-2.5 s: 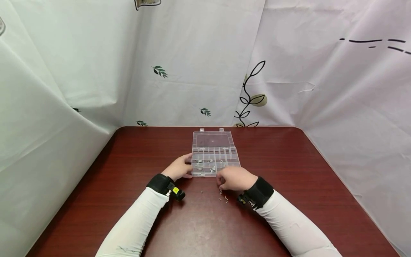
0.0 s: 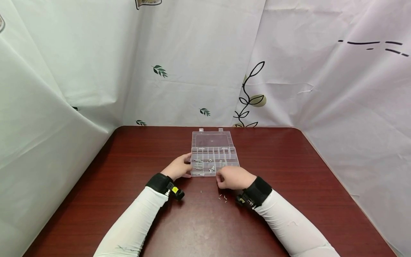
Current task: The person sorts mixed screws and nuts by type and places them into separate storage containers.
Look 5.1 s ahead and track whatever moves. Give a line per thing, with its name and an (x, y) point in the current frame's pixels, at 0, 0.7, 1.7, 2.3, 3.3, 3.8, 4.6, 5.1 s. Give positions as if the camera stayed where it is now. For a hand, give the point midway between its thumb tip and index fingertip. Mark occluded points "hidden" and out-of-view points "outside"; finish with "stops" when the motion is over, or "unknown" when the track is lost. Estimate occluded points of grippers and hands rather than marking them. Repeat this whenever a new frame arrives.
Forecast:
small silver screw: (218, 183) (224, 165) hidden hidden hidden hidden hidden hidden
small silver screw: (201, 191) (201, 191) (201, 191) (201, 191) (203, 194) (219, 168) (236, 158) hidden
right hand: (223, 185) (226, 168) (219, 172) (204, 194) (208, 197) (222, 168) (238, 160) (237, 161)

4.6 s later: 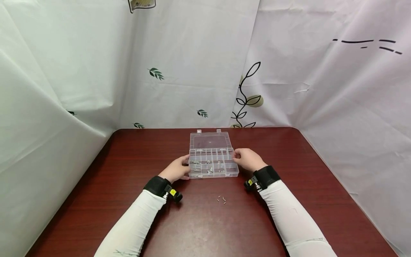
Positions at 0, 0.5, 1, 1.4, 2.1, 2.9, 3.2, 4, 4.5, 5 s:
small silver screw: (224, 203) (224, 203) (224, 203) (224, 203) (224, 204) (231, 174) (234, 159) (233, 159) hidden hidden
right hand: (236, 161) (235, 161) (227, 168) (227, 199) (228, 204) (236, 177) (236, 161) (234, 161) (234, 161) (225, 172)

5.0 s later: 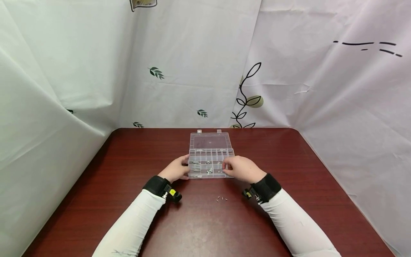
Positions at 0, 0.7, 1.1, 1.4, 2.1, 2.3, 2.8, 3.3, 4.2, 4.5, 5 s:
small silver screw: (218, 197) (218, 197) (218, 198) (217, 197) (225, 161) (227, 155) (231, 158) hidden hidden hidden hidden
right hand: (226, 173) (222, 200) (222, 201) (222, 199) (227, 164) (229, 157) (232, 161) (232, 161) (221, 190) (220, 202) (223, 202)

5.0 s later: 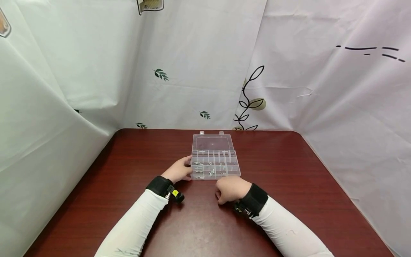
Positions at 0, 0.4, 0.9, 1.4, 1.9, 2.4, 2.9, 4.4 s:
small silver screw: (219, 201) (219, 201) (224, 178) (234, 159) (236, 160) hidden hidden hidden
right hand: (225, 203) (225, 202) (230, 180) (236, 162) (238, 163) (236, 162) (233, 181) (232, 203)

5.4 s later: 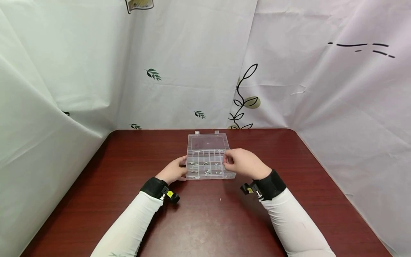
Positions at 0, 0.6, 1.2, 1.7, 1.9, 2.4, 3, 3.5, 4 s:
small silver screw: (225, 165) (228, 155) (229, 159) hidden hidden hidden hidden hidden hidden
right hand: (228, 166) (231, 157) (231, 162) (230, 161) (228, 161) (221, 174) (224, 201) (225, 202) (224, 196)

